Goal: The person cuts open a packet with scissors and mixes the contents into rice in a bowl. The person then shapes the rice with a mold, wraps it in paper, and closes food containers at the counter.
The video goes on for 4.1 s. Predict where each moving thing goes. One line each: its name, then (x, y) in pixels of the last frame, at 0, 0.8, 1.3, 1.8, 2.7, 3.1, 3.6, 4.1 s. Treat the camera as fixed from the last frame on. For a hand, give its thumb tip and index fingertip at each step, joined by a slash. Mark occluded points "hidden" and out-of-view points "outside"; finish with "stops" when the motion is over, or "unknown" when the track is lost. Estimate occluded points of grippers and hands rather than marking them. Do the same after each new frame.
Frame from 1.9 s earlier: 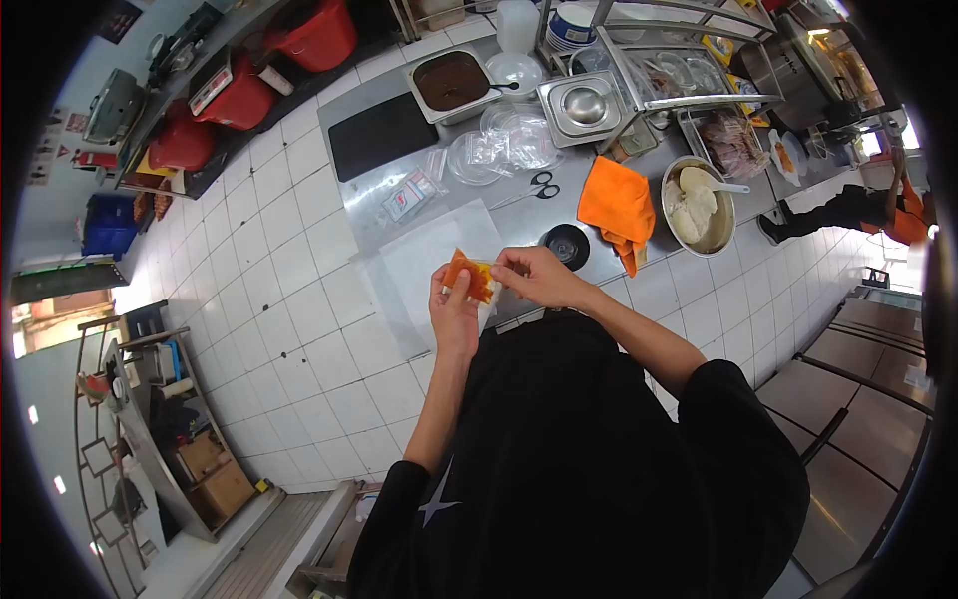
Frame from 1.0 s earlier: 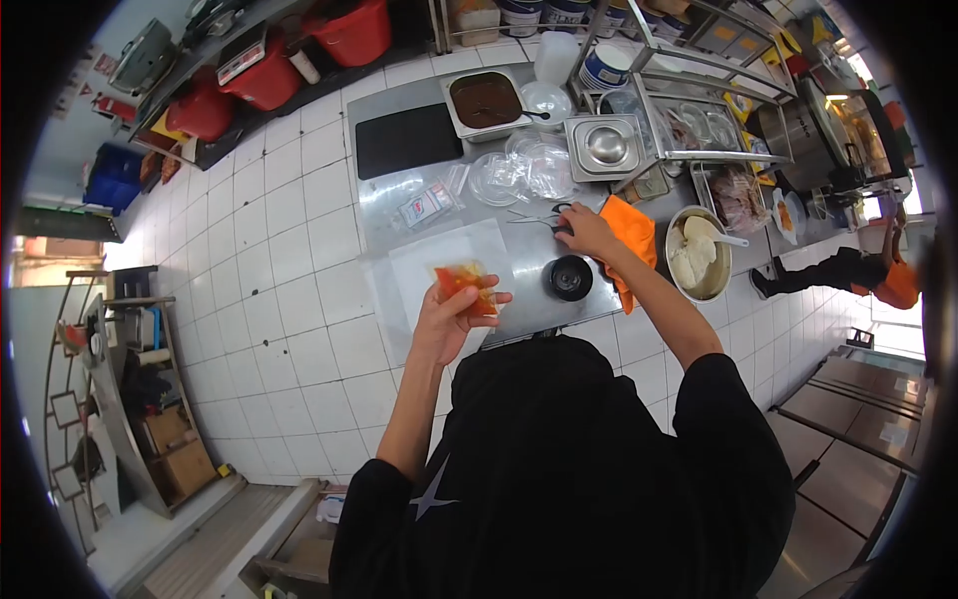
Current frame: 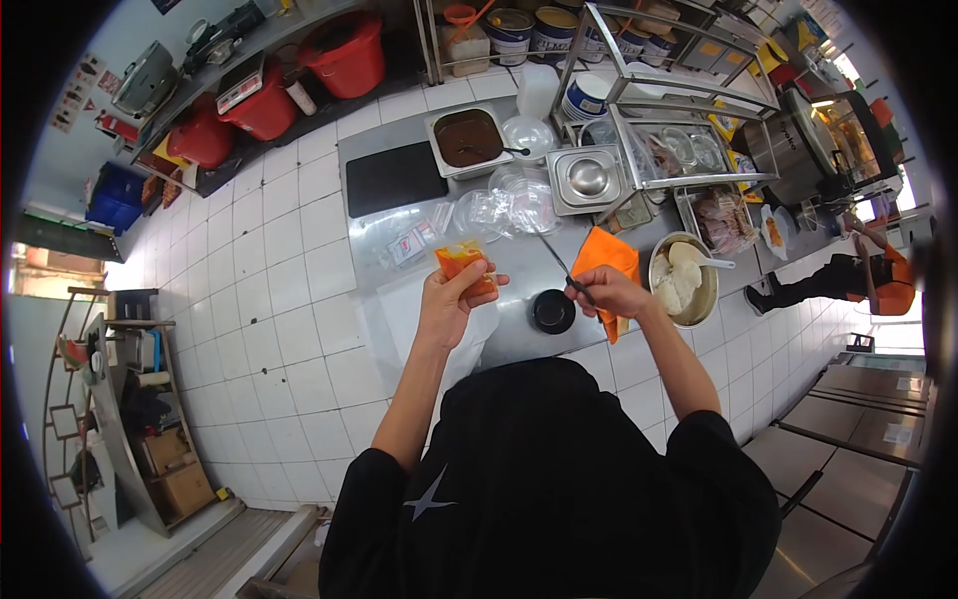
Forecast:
orange sauce packet: (465, 270) (564, 264) (583, 284) (491, 249) (732, 271) (715, 278) (686, 275) (688, 288)
black-handled scissors: (567, 276) (605, 296) (605, 318) (584, 277) hidden hidden hidden hidden
left hand: (478, 261)/(486, 259) (582, 268)/(580, 268) (596, 294)/(593, 296) (506, 247)/(510, 248) (737, 280)/(728, 277) (723, 297)/(714, 296) (679, 285)/(671, 281) (682, 296)/(675, 299)
right hand: (578, 294)/(571, 298) (597, 315)/(618, 326) (590, 331)/(603, 343) (587, 297)/(604, 303) (754, 280)/(748, 277) (729, 293)/(732, 284) (707, 285)/(710, 283) (704, 295)/(702, 295)

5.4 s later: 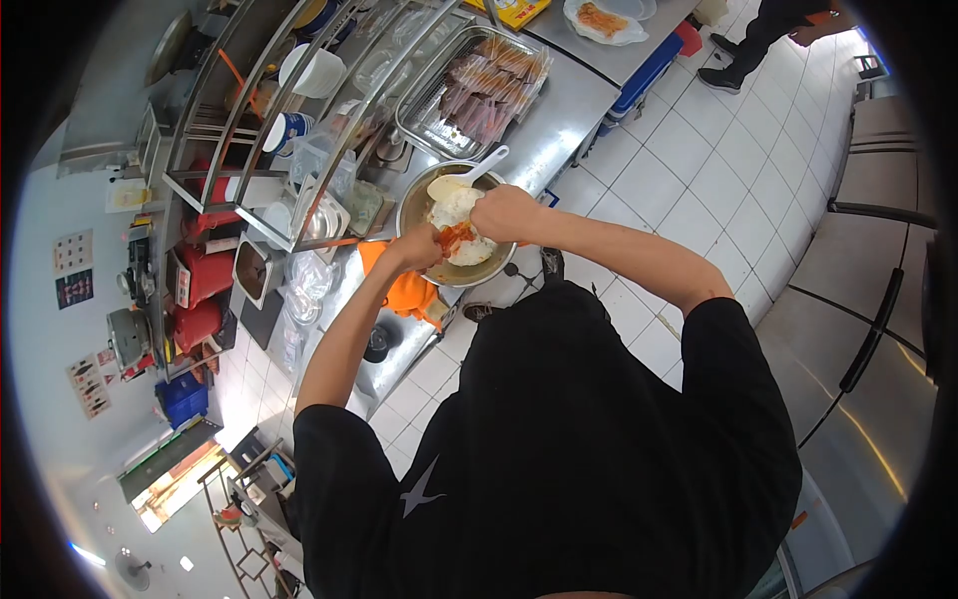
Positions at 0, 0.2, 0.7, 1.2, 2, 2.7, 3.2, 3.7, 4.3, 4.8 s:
orange sauce packet: (452, 235) (453, 235) (454, 229) (452, 234) (452, 219) (461, 229) (458, 235) (462, 125) (596, 2) (604, 9)
left hand: (439, 252)/(443, 256) (442, 252)/(440, 255) (447, 239)/(429, 247) (445, 247)/(440, 257) (445, 212)/(427, 235) (451, 230)/(447, 243) (452, 252)/(444, 267) (462, 123)/(469, 155) (594, 8)/outside (597, 21)/(600, 18)
right hand: (489, 225)/(496, 222) (487, 235)/(498, 231) (486, 221)/(500, 220) (486, 226)/(499, 222) (484, 221)/(498, 215) (485, 232)/(499, 230) (483, 255)/(491, 254) (660, 31)/(655, 44) (640, 14)/(646, 24) (636, 9)/(635, 13)

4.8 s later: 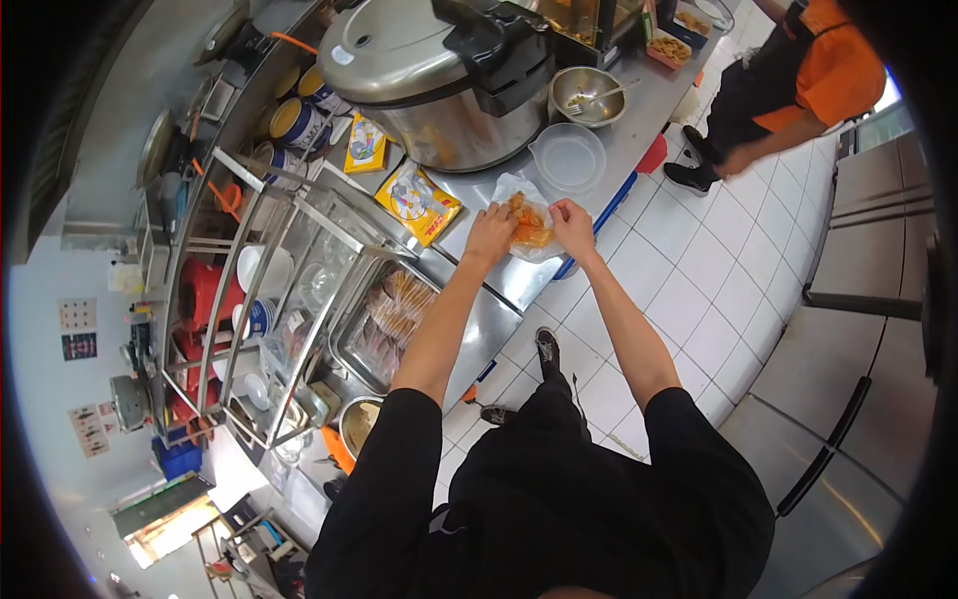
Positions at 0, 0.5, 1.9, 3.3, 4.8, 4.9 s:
orange sauce packet: (518, 210) (511, 232) stops
steel bowl of rice: (365, 428) (365, 428) (381, 441) (385, 431) stops
white rice paddle: (385, 407) (385, 407) (382, 408) (386, 443) (386, 457) (395, 449)
left hand: (507, 231)/(513, 222) (396, 414)/(393, 381) (350, 460)/(354, 459) (360, 451)/(362, 452) stops
right hand: (552, 208)/(552, 209) (569, 314)/(562, 315) (399, 420)/(385, 405) (393, 470)/(387, 456) (390, 485)/(395, 482) (400, 476)/(404, 474)

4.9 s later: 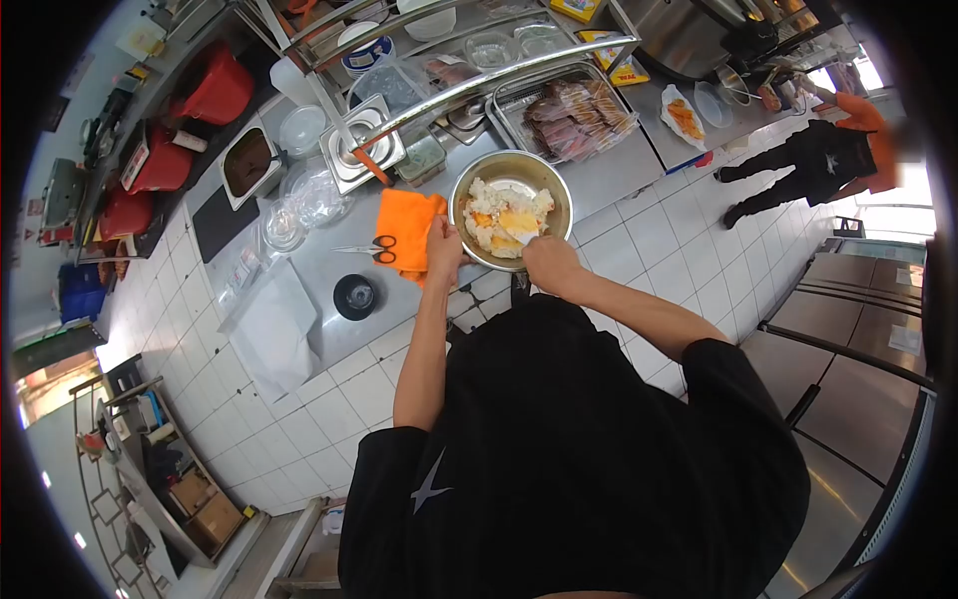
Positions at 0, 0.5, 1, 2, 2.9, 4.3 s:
white rice paddle: (522, 231) (520, 252) (514, 207) (506, 238) (512, 208) (513, 216)
left hand: (453, 224)/(460, 223) (454, 226)/(460, 223) (453, 221)/(456, 216) (454, 219)/(459, 220) (453, 225)/(454, 221) (444, 207)/(446, 209)
right hand: (534, 258)/(537, 258) (537, 281)/(539, 277) (529, 204)/(532, 200) (517, 251)/(523, 250) (517, 213)/(526, 219) (518, 222)/(529, 228)

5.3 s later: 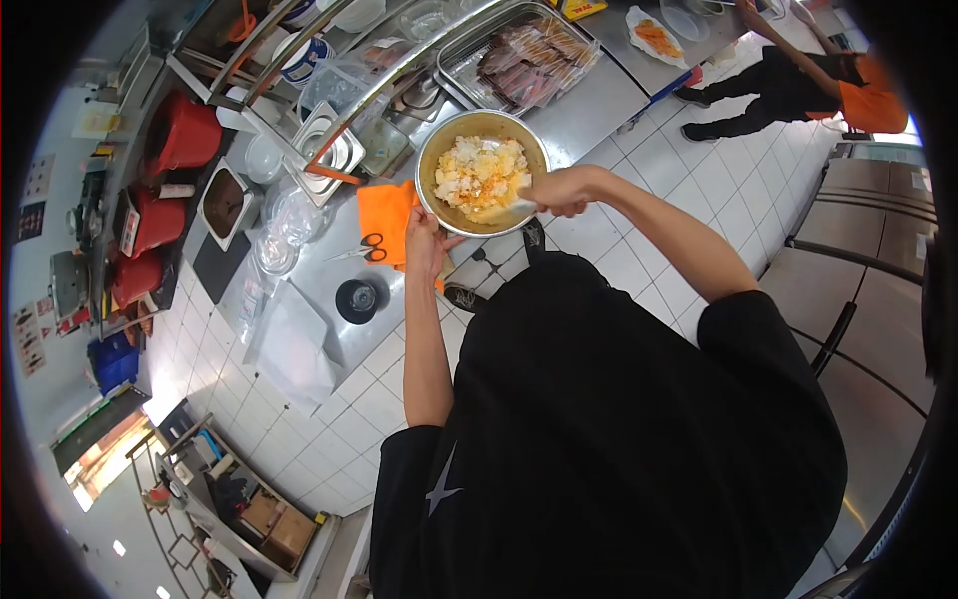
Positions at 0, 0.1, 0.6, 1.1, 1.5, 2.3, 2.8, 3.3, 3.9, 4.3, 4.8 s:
white rice paddle: (504, 208) (505, 206) (471, 180) (533, 167) (500, 146) (488, 200) (477, 138) (482, 184) (475, 143) (506, 184) (479, 204)
left hand: (439, 216)/(439, 203) (440, 215)/(439, 203) (453, 225)/(456, 221) (454, 223)/(456, 219) (442, 221)/(446, 216) (438, 207)/(443, 205) (428, 202)/(432, 196) (409, 188)/(411, 188) (408, 173)/(414, 171) (407, 173)/(413, 171) (411, 191)/(416, 189)
right hand: (520, 192)/(542, 213) (513, 203)/(542, 215) (494, 176)/(504, 192) (543, 178)/(552, 176) (505, 149)/(517, 139) (493, 184)/(499, 182) (493, 133)/(499, 131) (511, 204)/(514, 201) (475, 138)/(478, 129) (535, 202)/(541, 201) (508, 204)/(511, 203)

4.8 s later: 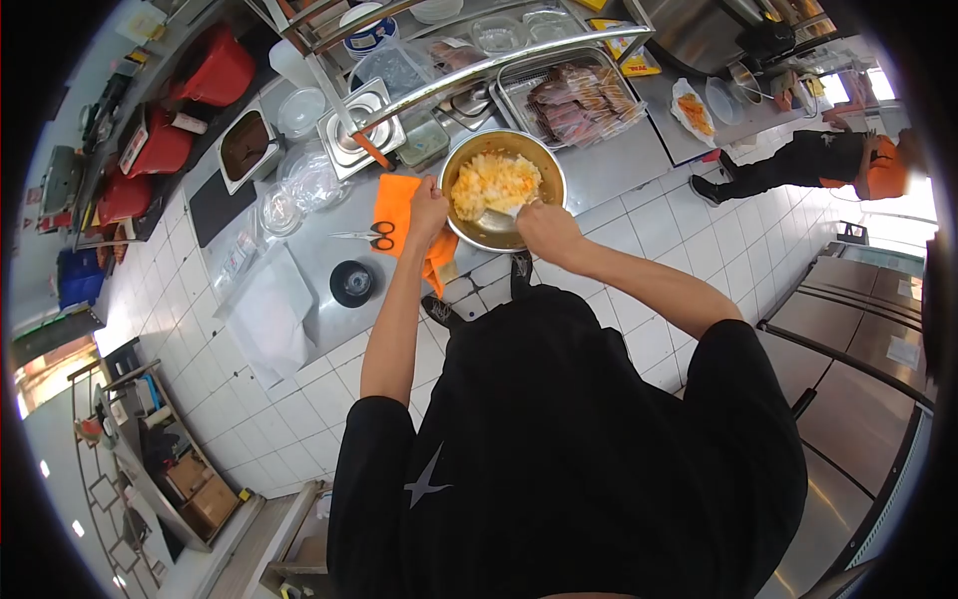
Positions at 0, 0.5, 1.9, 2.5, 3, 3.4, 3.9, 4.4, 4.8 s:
white rice paddle: (503, 222) (507, 156) (472, 198) (475, 173) (484, 177) (477, 160) (500, 205) (481, 177) (480, 201)
left hand: (437, 191)/(442, 190) (436, 189)/(441, 188) (441, 205)/(447, 201) (445, 217)/(443, 214) (441, 210)/(444, 210) (440, 211)/(442, 208) (434, 206)/(441, 202) (445, 215)/(447, 212) (451, 219)/(451, 215)
right hand: (530, 229)/(533, 228) (518, 153)/(524, 148) (495, 206)/(495, 202) (490, 185)/(499, 186) (515, 180)/(515, 179) (496, 159)/(504, 152) (539, 211)/(540, 206) (499, 177)/(506, 182) (495, 209)/(500, 209)

